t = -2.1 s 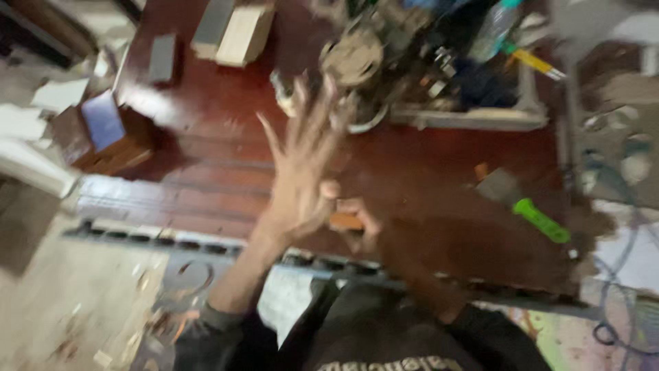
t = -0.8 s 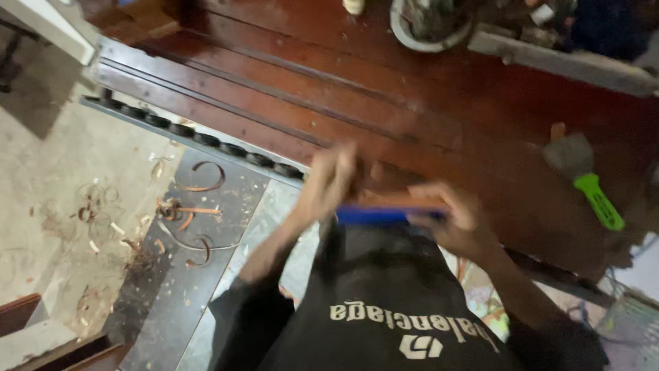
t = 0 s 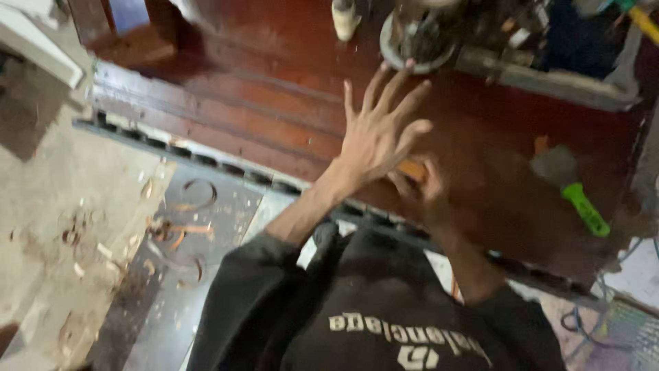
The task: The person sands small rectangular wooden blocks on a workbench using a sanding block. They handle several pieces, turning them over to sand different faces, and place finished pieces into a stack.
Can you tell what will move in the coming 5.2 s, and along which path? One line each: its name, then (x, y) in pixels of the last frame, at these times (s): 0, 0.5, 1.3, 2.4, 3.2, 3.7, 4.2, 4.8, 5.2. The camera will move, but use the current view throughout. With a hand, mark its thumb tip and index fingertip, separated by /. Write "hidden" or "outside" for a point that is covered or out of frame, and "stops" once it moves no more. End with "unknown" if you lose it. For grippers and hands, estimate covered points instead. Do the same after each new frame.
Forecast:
blue-faced block with orange edging: (396, 163) (374, 165) (347, 239) (101, 27) stops
pale wood-grain rectangular block: outside outside outside outside (259, 53) (311, 122) (305, 132) (289, 128) (289, 128)
putty knife with green handle: (571, 191) (571, 191) (571, 191) (571, 191) (571, 191) (571, 191) (475, 197) (369, 137) (366, 103)
left hand: (439, 144)/(428, 96) (389, 127)/(381, 119) (324, 241)/(337, 208) outside (269, 126)/(266, 88) (295, 146)/(301, 105) (291, 127)/(295, 98) (159, 85)/(167, 75) (196, 106)/(191, 99)
right hand: (385, 187)/(402, 161) (382, 178)/(400, 158) (359, 228)/(363, 204) (304, 144)/(312, 149) (247, 79)/(266, 40) (426, 142)/(454, 117) (467, 200)/(487, 196) (362, 145)/(373, 125) (357, 105)/(358, 94)

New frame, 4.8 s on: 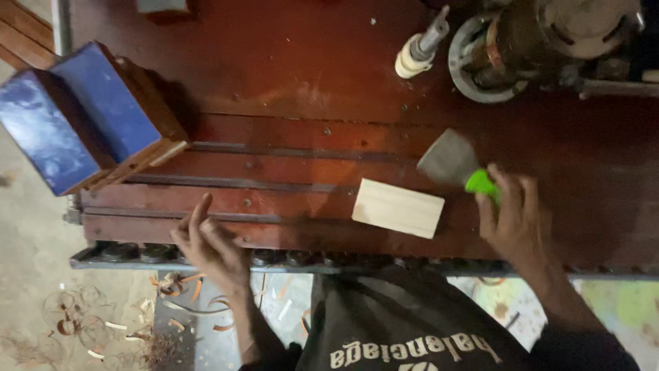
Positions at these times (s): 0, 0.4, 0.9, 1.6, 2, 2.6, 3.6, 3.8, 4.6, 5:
putty knife with green handle: (476, 180) (468, 146) (429, 106) (307, 108) (465, 165) outside outside outside outside hidden
dark blue rag: outside outside outside outside outside outside outside outside (642, 26) (642, 26)
left hand: (212, 213)/(212, 193) (239, 202)/(224, 194) (258, 199)/(240, 197) (260, 201)/(245, 195) (251, 202)/(248, 197) (562, 136)/(567, 129) outside outside (636, 151)/(655, 129) (598, 242)/(572, 195)
right hand: (481, 196)/(491, 172) (468, 156)/(462, 140) (442, 137)/(435, 122) (322, 120)/(309, 106) (467, 178)/(479, 154) outside outside outside outside (569, 156)/(552, 135)

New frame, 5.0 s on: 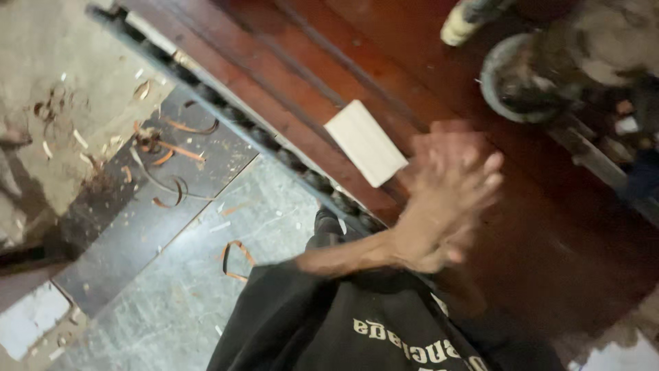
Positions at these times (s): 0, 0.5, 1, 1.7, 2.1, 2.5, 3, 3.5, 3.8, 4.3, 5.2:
pale wood-grain rectangular block: (366, 143) (366, 143) (366, 143) (377, 170) (386, 170) (386, 171) (389, 173) (389, 177) (388, 178) (466, 132) (483, 188)
left hand: (457, 225)/(462, 166) (254, 152)/(251, 108) (328, 160)/(329, 141) outside (225, 13)/(217, 8) (232, 10)/outside (235, 6)/outside (235, 1)/outside outside (427, 134)/(439, 114) (480, 109)/(483, 86)
right hand: (506, 219)/(508, 199) (251, 136)/(252, 67) (343, 89)/(365, 37) (366, 195)/(397, 164) (377, 194)/(403, 169) (377, 195)/(403, 170) (379, 198)/(405, 175) (380, 199)/(406, 176) (377, 202)/(405, 177) (440, 159)/(473, 137) (449, 181)/(477, 165)

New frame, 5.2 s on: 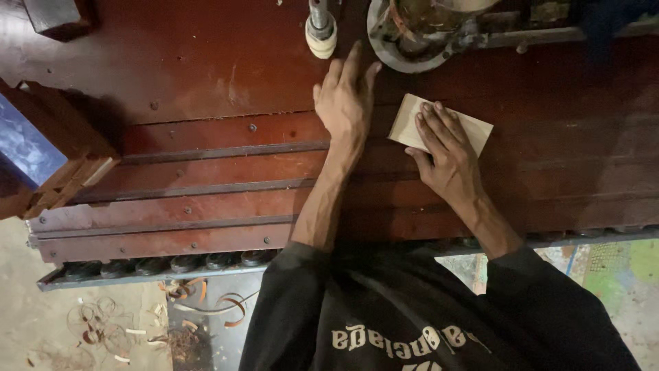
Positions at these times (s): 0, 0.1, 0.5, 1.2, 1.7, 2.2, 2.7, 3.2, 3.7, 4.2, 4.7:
pale wood-grain rectangular block: (441, 131) (432, 129) (347, 93) (301, 79) (326, 54) (386, 160) (364, 178) (413, 191) (418, 183) (405, 186) (406, 182)
left hand: (374, 66)/(357, 45) (364, 67)/(351, 53) (299, 69)/(290, 43) (284, 107)/(270, 73) (315, 78)/(304, 22) (412, 178)/(342, 169) (381, 153)/(379, 102) (303, 285)/(260, 206) (476, 195)/(403, 126) (532, 186)/(480, 109) (428, 158)/(373, 102)
right hand: (408, 148)/(418, 115) (398, 147)/(407, 116) (317, 116)/(317, 85) (321, 118)/(298, 107) (462, 219)/(437, 204) (415, 189)/(416, 153) (388, 184)/(390, 163) (406, 202)/(406, 190) (402, 199)/(399, 186) (401, 194)/(400, 176) (413, 190)/(423, 168)

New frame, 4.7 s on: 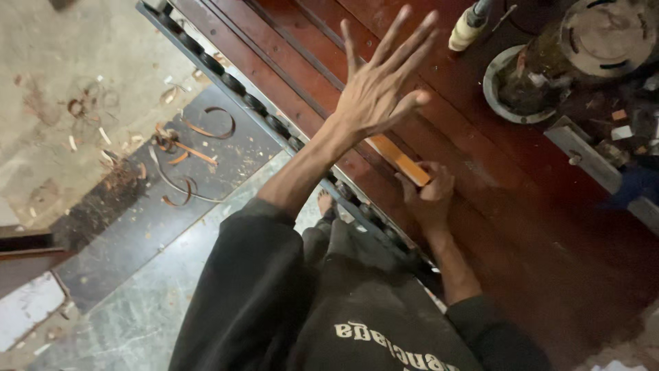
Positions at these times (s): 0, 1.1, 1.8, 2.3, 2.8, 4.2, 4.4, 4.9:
pale wood-grain rectangular block: (397, 160) (412, 161) (382, 159) (419, 167) (414, 157) (412, 159) (407, 159) (393, 170)
left hand: (431, 117)/(429, 59) (503, 212)/(506, 139) (463, 187)/(486, 126) (488, 114)/(507, 57) (518, 198)/(548, 130) (465, 124)/(456, 80) (464, 117)/(452, 90) (446, 140)/(441, 98)

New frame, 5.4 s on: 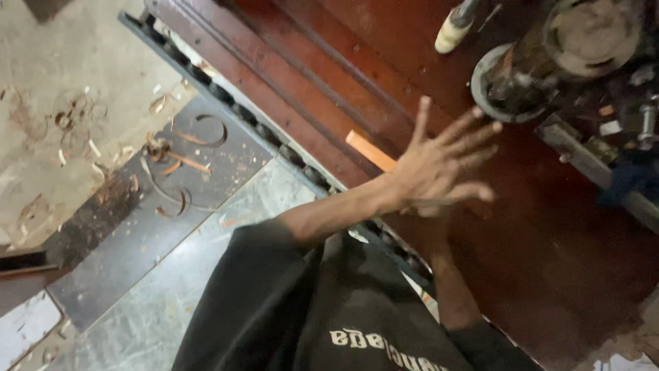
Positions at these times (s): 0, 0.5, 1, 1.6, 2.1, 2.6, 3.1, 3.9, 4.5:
pale wood-grain rectangular block: (379, 158) (387, 158) (395, 158) (419, 170) (409, 168) (452, 210) (353, 220) outside outside
left hand: (481, 184)/(485, 137) (552, 188)/(582, 114) (440, 118)/(431, 87) (495, 162)/(487, 107) (436, 131)/(433, 109) (444, 214)/(461, 187) (300, 173)/(318, 169) (266, 79)/(244, 64) outside
right hand: (390, 194)/(416, 169) (422, 174)/(442, 166) (400, 178)/(415, 171) (403, 165)/(425, 149) (408, 184)/(429, 180) (447, 217)/(459, 198) (346, 200)/(345, 173) outside (374, 141)/(376, 151)

